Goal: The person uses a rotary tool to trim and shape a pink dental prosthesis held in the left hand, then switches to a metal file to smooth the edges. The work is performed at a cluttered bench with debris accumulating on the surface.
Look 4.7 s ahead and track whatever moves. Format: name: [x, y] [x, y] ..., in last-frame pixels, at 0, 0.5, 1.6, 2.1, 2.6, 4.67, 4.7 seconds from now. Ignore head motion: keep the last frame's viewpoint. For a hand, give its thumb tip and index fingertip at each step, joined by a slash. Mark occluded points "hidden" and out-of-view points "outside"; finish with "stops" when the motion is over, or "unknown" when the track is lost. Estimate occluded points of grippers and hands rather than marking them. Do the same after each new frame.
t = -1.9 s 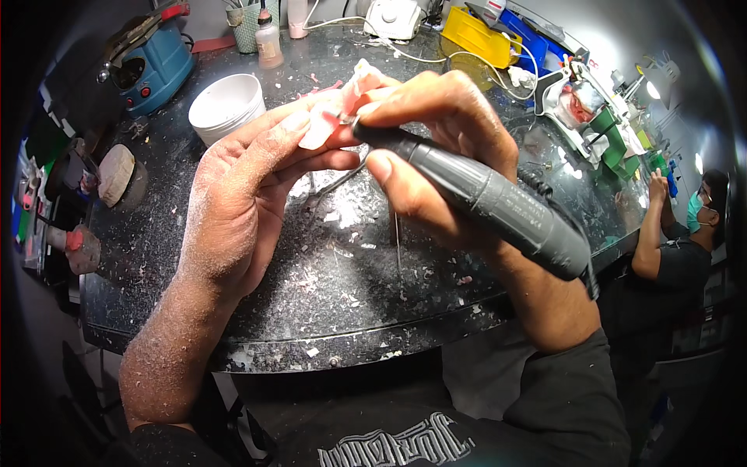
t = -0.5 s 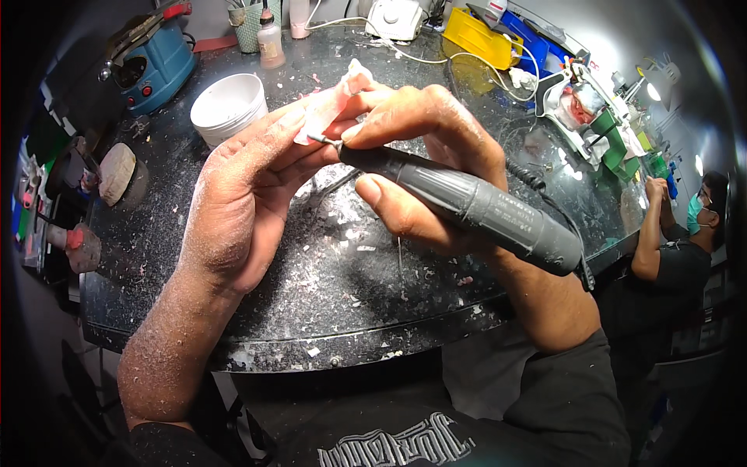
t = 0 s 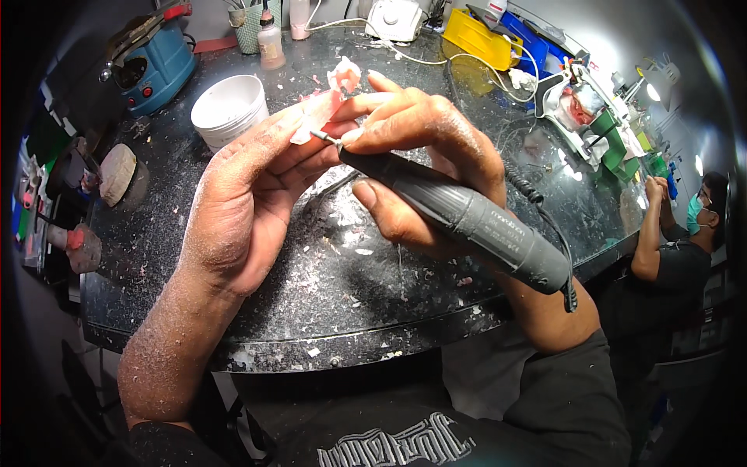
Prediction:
pink dental prosthesis: [327, 102] [328, 100] [326, 98] [326, 102] [326, 96] [309, 82] [313, 79]
black rotary tool: [458, 212] [457, 211] [445, 223] [446, 223] [460, 212] [481, 187] [488, 186]
left hand: [277, 119]/[323, 103] [273, 119]/[319, 101] [269, 120]/[312, 102] [275, 115]/[315, 99] [277, 120]/[318, 91] [267, 100]/[287, 77] [270, 99]/[285, 75]
right hand: [360, 190]/[358, 141] [361, 190]/[356, 139] [362, 193]/[349, 152] [361, 188]/[348, 147] [370, 186]/[373, 139] [371, 157]/[377, 105] [373, 141]/[384, 92]

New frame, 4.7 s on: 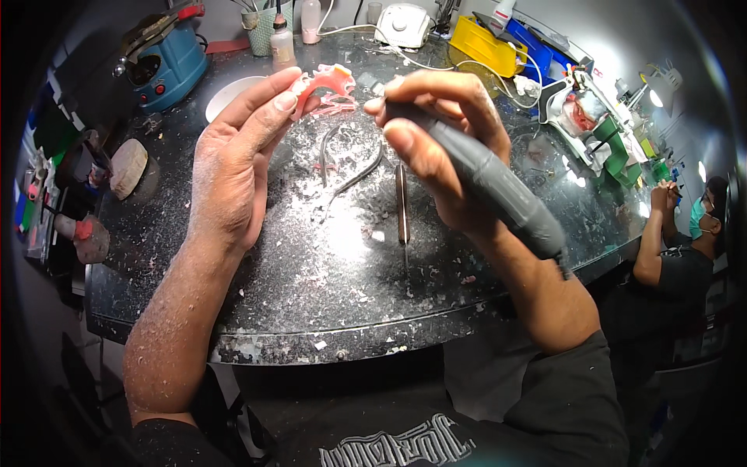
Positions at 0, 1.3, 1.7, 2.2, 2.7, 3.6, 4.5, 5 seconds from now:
pink dental prosthesis: [322, 84] [355, 107] [332, 93] [279, 72] [334, 102] [340, 119] [230, 51] hidden
black rotary tool: [479, 173] [465, 156] [497, 108] [447, 103] [452, 116] stops
left hand: [282, 101]/[296, 79] [326, 126]/[331, 99] [303, 108]/[305, 96] [278, 88]/[268, 85] [329, 134]/[324, 95] [330, 158]/[330, 117] [232, 71]/[219, 53] [173, 71]/[176, 65]
right hand: [379, 142]/[390, 96] [382, 124]/[395, 75] [415, 73]/[407, 81] [444, 117]/[471, 125] [371, 5]/[381, 6] outside [548, 38]/[542, 38] [504, 67]/[501, 67]

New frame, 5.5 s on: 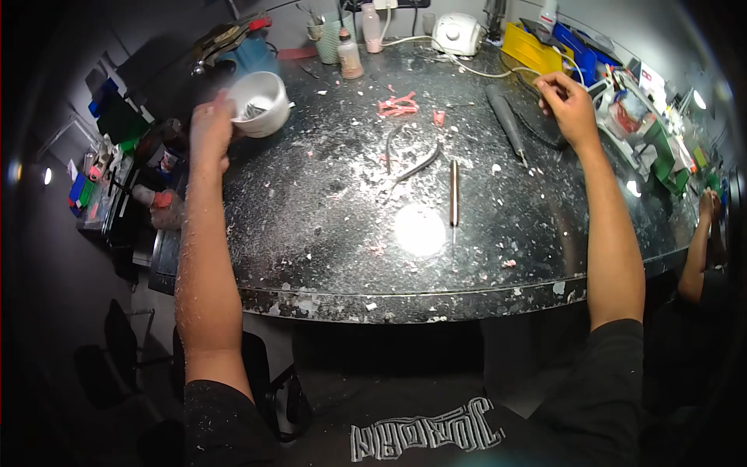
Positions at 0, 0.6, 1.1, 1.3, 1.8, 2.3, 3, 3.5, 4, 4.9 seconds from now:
pink dental prosthesis: hidden [262, 60] [268, 58] [279, 56] [352, 93] [361, 101] [365, 96] [372, 96] [368, 101] [369, 102]
flat metal scalpel-like file: hidden hidden hidden hidden [490, 74] [469, 110] [453, 94] [450, 131] stops
white plastic cup: [259, 104] [278, 108] stops
left hand: [236, 102]/[235, 101] [258, 61]/[265, 60] [271, 70]/[264, 59] [274, 69]/[270, 65] [351, 97]/[350, 83] [368, 119]/[367, 95] [348, 102]/[363, 97] [358, 107]/[373, 95] [359, 111]/[370, 91] [371, 125]/[368, 91]
right hand: [540, 82]/[537, 85] [311, 58]/[319, 54] [301, 82]/[304, 80] [297, 78]/[299, 76] [486, 54]/[486, 64] [468, 57]/[432, 61] [413, 91]/[410, 78] [403, 122]/[412, 107] [406, 131]/[407, 104] [394, 120]/[402, 107]

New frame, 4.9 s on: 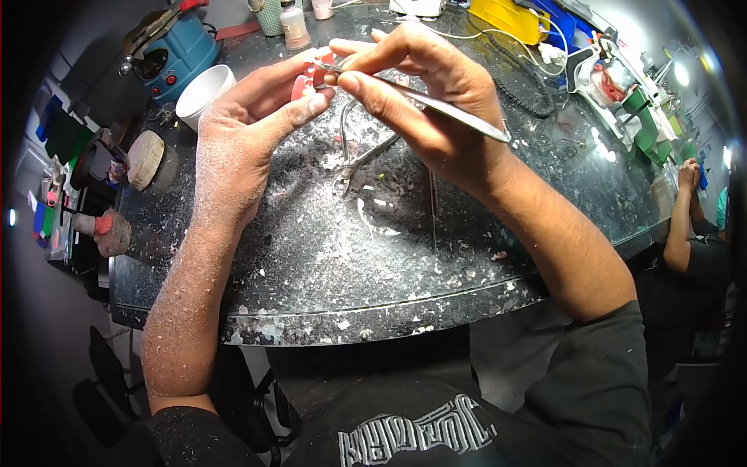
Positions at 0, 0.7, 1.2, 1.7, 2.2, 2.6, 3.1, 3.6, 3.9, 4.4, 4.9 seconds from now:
flat metal scalpel-like file: [420, 100] [415, 111] [419, 113] [422, 85] [423, 96] [420, 110] [428, 95] [415, 118] [422, 114] [417, 111] [429, 111]
left hand: [316, 102]/[310, 59] [301, 90]/[310, 60] [307, 100]/[309, 57] [315, 101]/[307, 52] [307, 88]/[310, 57] [309, 94]/[313, 53] [309, 100]/[309, 55] [294, 89]/[314, 62] [302, 93]/[317, 64] stops
right hand: [345, 92]/[355, 75] [362, 101]/[356, 79] [353, 103]/[357, 83] [357, 70]/[353, 67] [346, 91]/[352, 63] [366, 93]/[353, 78] [348, 94]/[349, 80] [346, 114]/[358, 67] [341, 111]/[351, 70] [347, 99]/[343, 81] [353, 109]/[363, 85]

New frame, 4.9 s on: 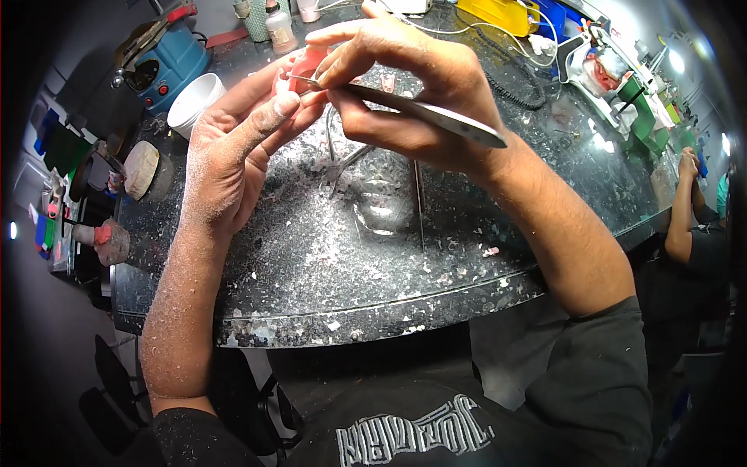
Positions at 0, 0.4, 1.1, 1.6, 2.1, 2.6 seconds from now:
flat metal scalpel-like file: [406, 106] [409, 103] [394, 130] [395, 131] [395, 138] [398, 137]
left hand: [284, 96]/[296, 61] [282, 103]/[289, 62] [283, 108]/[279, 52] [289, 107]/[283, 53] [283, 101]/[287, 65] [273, 93]/[292, 74]
right hand: [330, 110]/[337, 84] [332, 104]/[329, 90] [328, 120]/[318, 91] [328, 128]/[326, 102] [342, 118]/[309, 96] [339, 112]/[326, 87]

